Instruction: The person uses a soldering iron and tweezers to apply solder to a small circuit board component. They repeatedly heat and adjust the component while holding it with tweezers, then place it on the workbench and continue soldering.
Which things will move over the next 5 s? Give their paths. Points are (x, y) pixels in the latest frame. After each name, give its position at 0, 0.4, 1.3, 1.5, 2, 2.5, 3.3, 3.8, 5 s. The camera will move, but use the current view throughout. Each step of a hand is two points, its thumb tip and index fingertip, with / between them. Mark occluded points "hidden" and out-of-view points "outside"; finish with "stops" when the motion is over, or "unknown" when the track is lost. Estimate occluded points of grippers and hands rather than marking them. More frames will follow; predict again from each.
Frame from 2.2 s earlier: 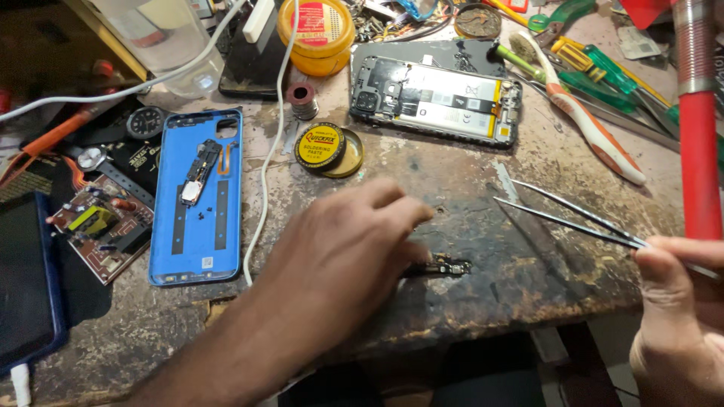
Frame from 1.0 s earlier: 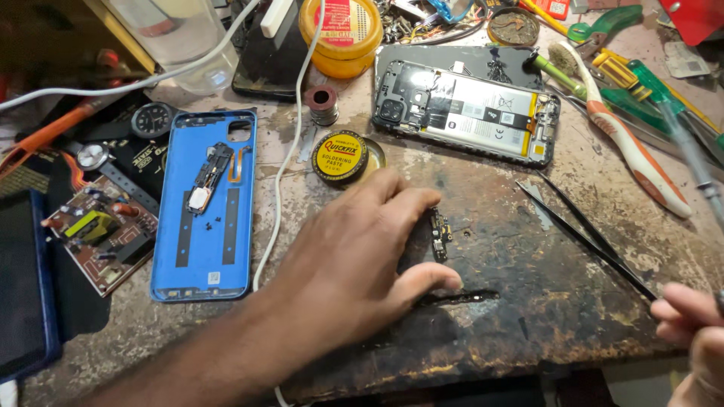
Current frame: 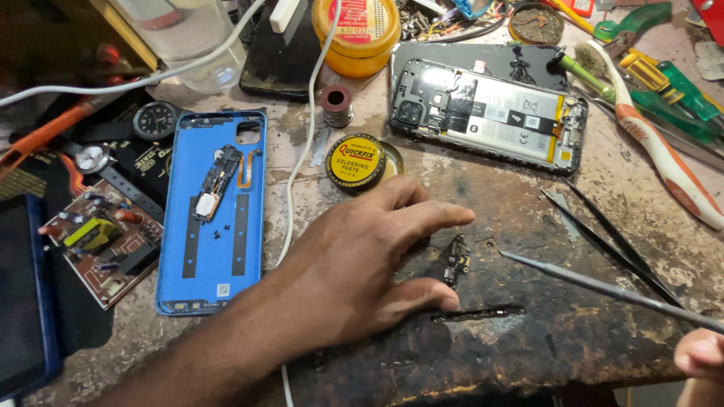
yellow-handled soldering iron: (639, 300) (635, 301) (645, 310) (651, 316) (650, 316) (649, 321) (648, 322) (649, 320) (651, 317)
left hand: (455, 314)/(465, 221) (445, 298)/(463, 236) (445, 291)/(459, 243) (444, 293)/(458, 240) (448, 295)/(463, 235) (447, 296)/(459, 236) (453, 298)/(463, 237) (458, 300)/(468, 234) (449, 295)/(470, 237)
right hand: (721, 338)/(682, 341) (709, 338)/(687, 357) (684, 346)/(704, 370) (671, 347)/(705, 366) (668, 351)/(703, 368) (658, 353)/(690, 374) (692, 323)/(673, 351) (697, 324)/(672, 347) (712, 322)/(679, 334)

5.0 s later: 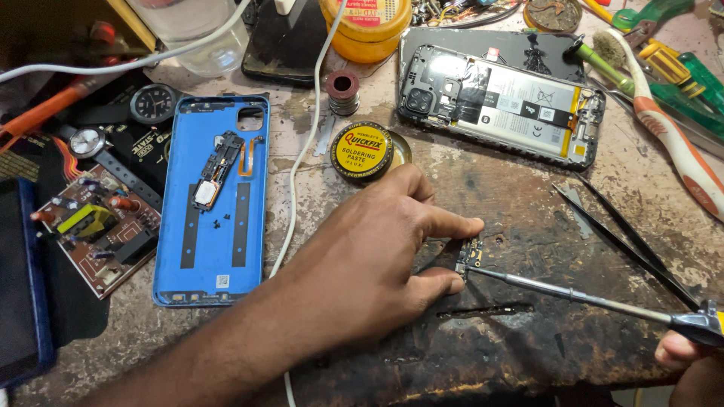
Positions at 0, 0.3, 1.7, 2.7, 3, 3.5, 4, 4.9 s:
yellow-handled soldering iron: (650, 315) (650, 314) (648, 291) (648, 290) (654, 293) outside outside outside
small black circuit board: (469, 254) (469, 255) (467, 248) (467, 247) (466, 248) (463, 241) (465, 247) (465, 247)
left hand: (452, 290)/(475, 232) (452, 290)/(475, 232) (456, 278)/(477, 215) (446, 268)/(474, 214) (450, 275)/(475, 217) (460, 273)/(469, 208) (425, 210)/(457, 182) (388, 222)/(376, 88)
right hand: (712, 321)/(678, 333) (715, 322)/(681, 331) outside/(691, 305) outside/(690, 306) outside/(695, 309) unknown

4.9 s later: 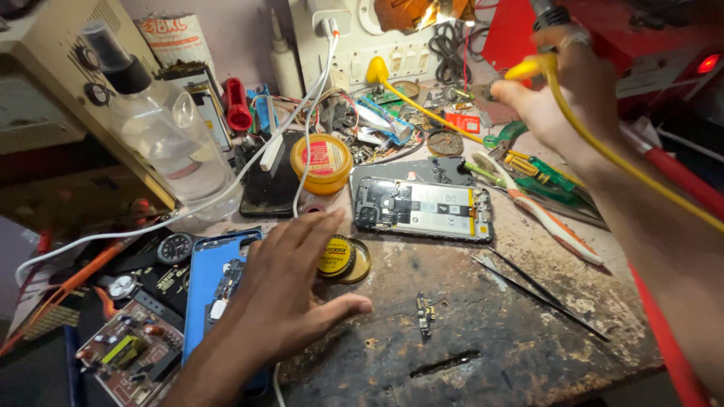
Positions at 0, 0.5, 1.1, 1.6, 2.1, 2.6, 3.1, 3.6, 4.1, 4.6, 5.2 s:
metal tweezers: (540, 293) (502, 270) (391, 269) (387, 274) (388, 277) (436, 261) (477, 285) (475, 292) (477, 294) (456, 299) (451, 304)
small black circuit board: (424, 315) (424, 315) (424, 315) (424, 315) (424, 315) (424, 315) (424, 315) (427, 318) (416, 306) (428, 299) (431, 302)
yellow Quickfix soldering paste lid: (335, 256) (335, 256) (341, 265) (346, 267) (346, 267) (360, 264) (346, 241) (335, 232) stops
soldering paste tin base: (358, 263) (358, 263) (364, 265) (368, 268) (370, 269) (367, 280) (350, 253) (337, 250) stops
left hand: (370, 310)/(340, 204) (368, 297)/(331, 208) (362, 290)/(342, 213) (364, 290)/(344, 214) (364, 292)/(343, 212) (386, 298)/(370, 241) (351, 269)/(334, 258) (421, 314)/(420, 275) (408, 291)/(407, 284) (416, 290)/(412, 294) (416, 293)/(417, 298)
right hand: (498, 91)/(534, 53) (516, 285)/(518, 254) (413, 274)/(407, 260) (413, 279)/(404, 265) (411, 279)/(403, 266) (463, 267)/(462, 251) (499, 293)/(499, 274) (492, 301)/(489, 282) (495, 304)/(494, 287) (484, 313)/(484, 300) (479, 316)/(479, 307)

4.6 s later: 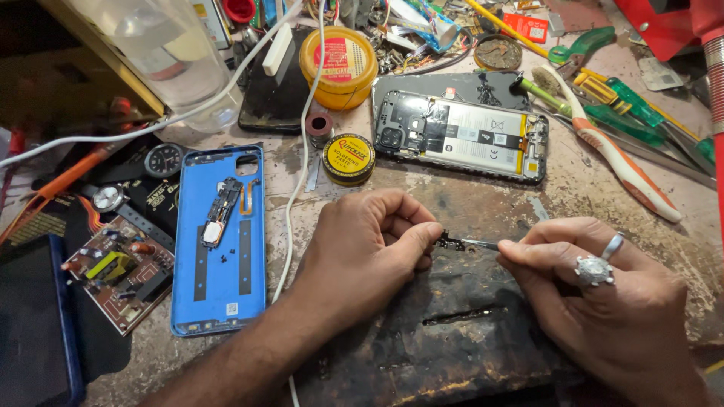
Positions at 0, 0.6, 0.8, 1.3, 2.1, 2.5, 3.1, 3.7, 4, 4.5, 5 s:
right hand: (508, 261)/(511, 247) (501, 263)/(504, 254) (505, 263)/(503, 248) (510, 259)/(502, 240) (505, 270)/(494, 247) (516, 263)/(514, 239) (507, 269)/(515, 242) (508, 268)/(497, 241) (514, 274)/(501, 244) (509, 269)/(498, 248) (515, 277)/(505, 258)

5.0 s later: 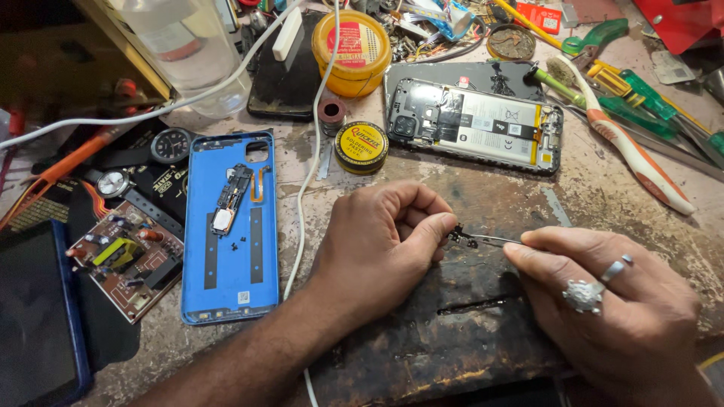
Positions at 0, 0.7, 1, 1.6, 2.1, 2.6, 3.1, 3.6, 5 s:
metal tweezers: (498, 240) (491, 241) (488, 242) (482, 240) (508, 206) (565, 218) stops
yellow-handled soldering iron: hidden hidden hidden hidden hidden outside outside hidden (659, 240)
small black circuit board: (462, 235) (460, 236) (459, 236) (460, 235) (444, 217) (445, 208) (449, 209) (444, 217) (446, 226)
left hand: (448, 219)/(445, 223) (447, 220)/(444, 226) (447, 218)/(444, 225) (448, 220)/(445, 221) (437, 201)/(445, 193) (447, 189)/(447, 171) (443, 194)/(444, 179) (442, 202)/(445, 190) (446, 208)/(447, 196)
right hand: (522, 269)/(514, 249) (517, 271)/(507, 247) (524, 279)/(505, 247) (524, 275)/(502, 236) (526, 224)/(530, 193) (606, 77)/(723, 9) outside outside outside/(712, 263)

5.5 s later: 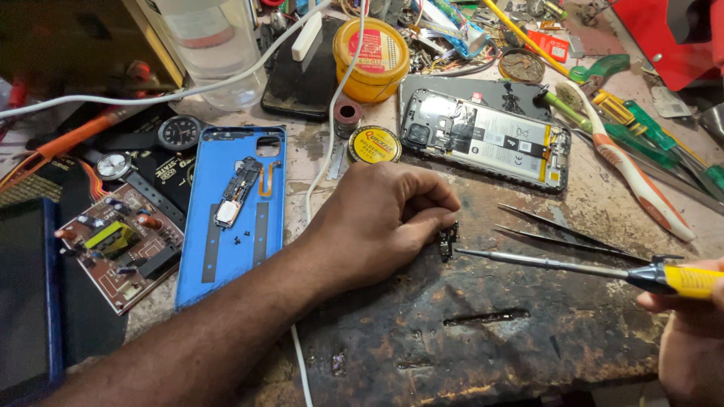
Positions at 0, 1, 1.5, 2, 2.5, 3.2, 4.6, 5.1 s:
yellow-handled soldering iron: (633, 275) (630, 263) (630, 260) (629, 254) (633, 254) (627, 252) (612, 244) (607, 251)
small black circuit board: (448, 240) (452, 237) (452, 237) (452, 236) (452, 236) (451, 233) (446, 230) (437, 230)
left hand: (451, 219)/(450, 212) (457, 215)/(459, 203) (457, 214)/(459, 205) (456, 214)/(459, 208) (458, 213)/(459, 207) (456, 212)/(456, 206) (451, 206)/(453, 198) (441, 208)/(444, 195)
right hand: (717, 295)/(688, 300) (720, 268)/(686, 269) (723, 277)/(693, 274) (714, 271)/(687, 270) (649, 258)/(667, 260) (706, 274)/(683, 263) (697, 251)/(688, 243) (692, 256)/(686, 250)

